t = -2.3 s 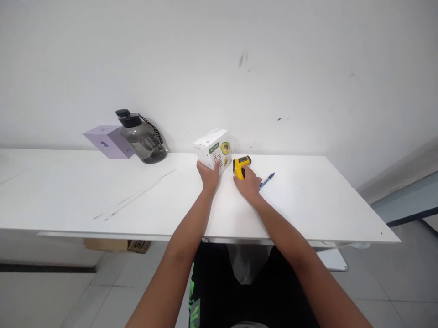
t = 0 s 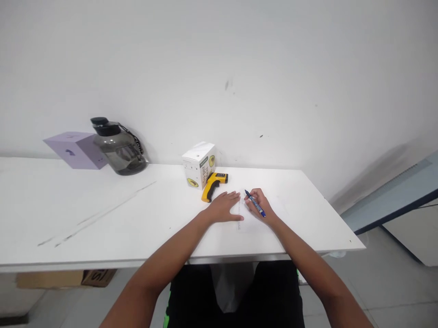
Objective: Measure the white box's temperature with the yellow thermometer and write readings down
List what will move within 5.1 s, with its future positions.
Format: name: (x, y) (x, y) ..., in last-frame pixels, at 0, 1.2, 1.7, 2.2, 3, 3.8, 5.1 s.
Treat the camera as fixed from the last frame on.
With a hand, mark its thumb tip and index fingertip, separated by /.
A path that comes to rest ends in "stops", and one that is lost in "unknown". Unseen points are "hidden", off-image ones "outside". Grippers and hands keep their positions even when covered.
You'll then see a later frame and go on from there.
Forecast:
blue pen: (255, 203) (260, 197) (261, 196) (261, 197) (261, 196) (262, 195) (253, 204)
right hand: (249, 201)/(252, 195) (246, 201)/(247, 203) (246, 201)/(247, 203) (246, 202)/(248, 204) (246, 201)/(248, 203) (248, 200)/(249, 202) (253, 196)/(251, 189)

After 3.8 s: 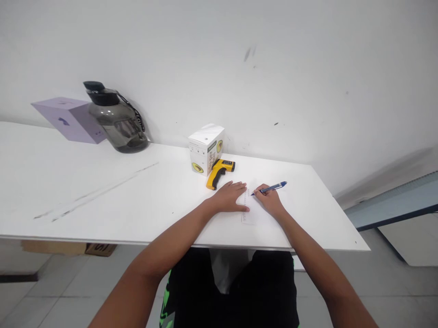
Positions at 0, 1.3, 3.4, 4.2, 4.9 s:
white box with avocado print: (207, 149) (207, 149) (205, 147) (206, 147) (223, 154)
yellow infrared thermometer: (220, 170) (220, 170) hidden (237, 175) (241, 174)
blue pen: (270, 188) (261, 195) (253, 189) stops
right hand: (255, 191)/(256, 194) (260, 188)/(259, 180) unknown

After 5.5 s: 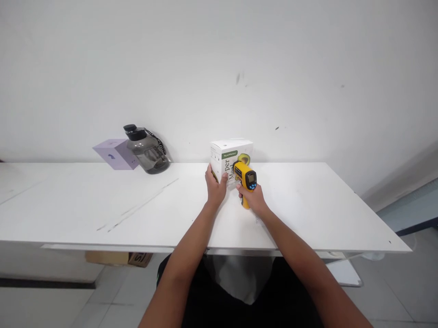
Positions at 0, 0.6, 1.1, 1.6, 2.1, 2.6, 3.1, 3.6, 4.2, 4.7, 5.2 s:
white box with avocado print: (230, 161) (231, 161) (229, 161) (218, 158) (217, 158) (218, 158) (218, 158) (214, 160) (214, 160) (217, 159) (218, 160)
yellow infrared thermometer: (246, 179) (247, 179) (247, 178) (252, 174) (251, 176) (251, 176) (242, 180) (242, 185) (239, 185) (237, 179) (237, 179)
blue pen: (260, 191) (260, 191) (260, 191) (260, 191) (260, 191) (260, 191) (260, 191) (260, 191) (260, 191) (257, 202) (260, 183)
left hand: (225, 174)/(210, 163) (226, 175)/(210, 163) (225, 174)/(208, 164) (217, 171)/(199, 165) (216, 171)/(199, 165) (216, 171)/(200, 165) (216, 171)/(199, 165) (215, 170)/(197, 166) (218, 171)/(200, 168) (223, 174)/(203, 168) (224, 176)/(202, 168)
right hand: (237, 185)/(239, 183) (238, 185)/(239, 183) (238, 184)/(241, 183) (245, 180)/(249, 181) (244, 181)/(248, 182) (244, 181)/(248, 182) (236, 188)/(240, 179) (236, 191)/(245, 188) (231, 190)/(241, 185) (254, 181)/(257, 178) (265, 177)/(262, 174)

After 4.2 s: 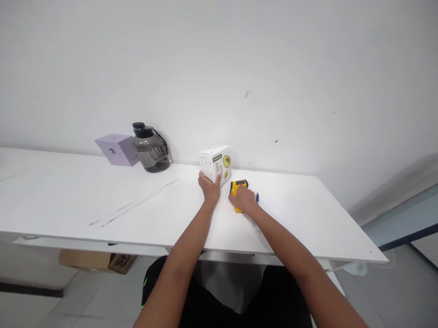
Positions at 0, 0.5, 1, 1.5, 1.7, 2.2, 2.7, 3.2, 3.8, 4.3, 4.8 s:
blue pen: (257, 199) (255, 208) (260, 189) (280, 194) (280, 194) (273, 194) (268, 195) stops
left hand: (219, 175)/(202, 171) (224, 179)/(205, 171) (224, 180)/(204, 171) (253, 203)/(254, 193) (257, 214)/(255, 200) stops
right hand: (230, 194)/(239, 191) (253, 188)/(255, 185) (264, 184)/(261, 182) (270, 185)/(265, 188) (266, 187)/(261, 186) (256, 200)/(257, 203) (255, 202)/(257, 206) stops

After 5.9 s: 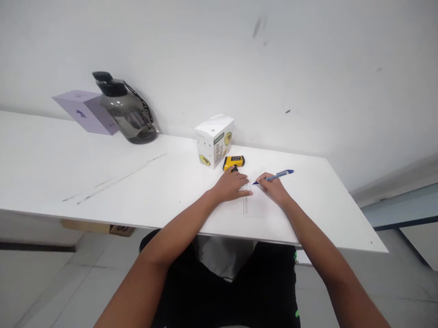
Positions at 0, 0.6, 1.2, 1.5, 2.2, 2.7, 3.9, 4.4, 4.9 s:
white box with avocado print: (215, 140) (215, 140) (215, 140) (215, 139) (206, 134) (202, 136) (220, 142) (216, 141) (216, 139)
yellow infrared thermometer: (233, 163) (233, 163) (233, 163) (233, 163) (232, 169) (243, 158) stops
blue pen: (274, 177) (265, 186) stops
left hand: (252, 194)/(250, 183) (245, 174)/(247, 172) (244, 174)/(245, 164) (230, 160)/(216, 144) (216, 152)/(197, 148) (202, 146)/(193, 144) (219, 154)/(205, 143) (215, 152)/(201, 141) (216, 152)/(200, 141)
right hand: (258, 179)/(260, 182) (265, 179)/(263, 174) (274, 178)/(269, 169) (250, 171)/(251, 170) (227, 174)/(233, 173) (241, 165)/(237, 159) (232, 165)/(237, 161) (237, 163)/(242, 159) (235, 163)/(240, 159)

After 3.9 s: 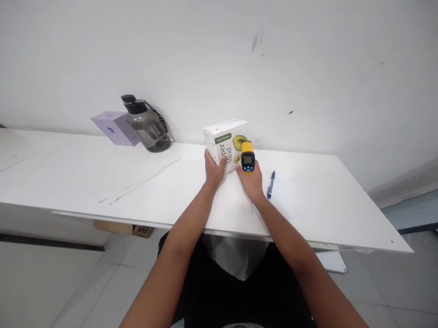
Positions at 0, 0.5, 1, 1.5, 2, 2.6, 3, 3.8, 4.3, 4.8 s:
white box with avocado print: (227, 145) (223, 144) (223, 143) (221, 143) (200, 142) (221, 144) stops
yellow infrared thermometer: (248, 158) (252, 158) (251, 158) (247, 159) (238, 168) (237, 171) (237, 172) (234, 169) (231, 172) (231, 172)
blue pen: (271, 184) (271, 184) (271, 184) (271, 184) (271, 184) (271, 184) (271, 184) (265, 183) (260, 185) (291, 180)
left hand: (226, 156)/(213, 147) (223, 154)/(209, 146) (223, 154)/(209, 145) (222, 154)/(207, 145) (210, 151)/(188, 151) (229, 160)/(210, 152) (229, 160)/(209, 151) (234, 161)/(230, 153) (253, 188)/(249, 184) (253, 185)/(255, 185)
right hand: (238, 166)/(243, 162) (243, 163)/(248, 160) (241, 163)/(246, 160) (239, 168)/(245, 157) (232, 175)/(240, 172) (232, 171)/(239, 173) (242, 172)/(245, 166) (264, 164)/(257, 156) (271, 183)/(264, 177) (279, 175)/(279, 170)

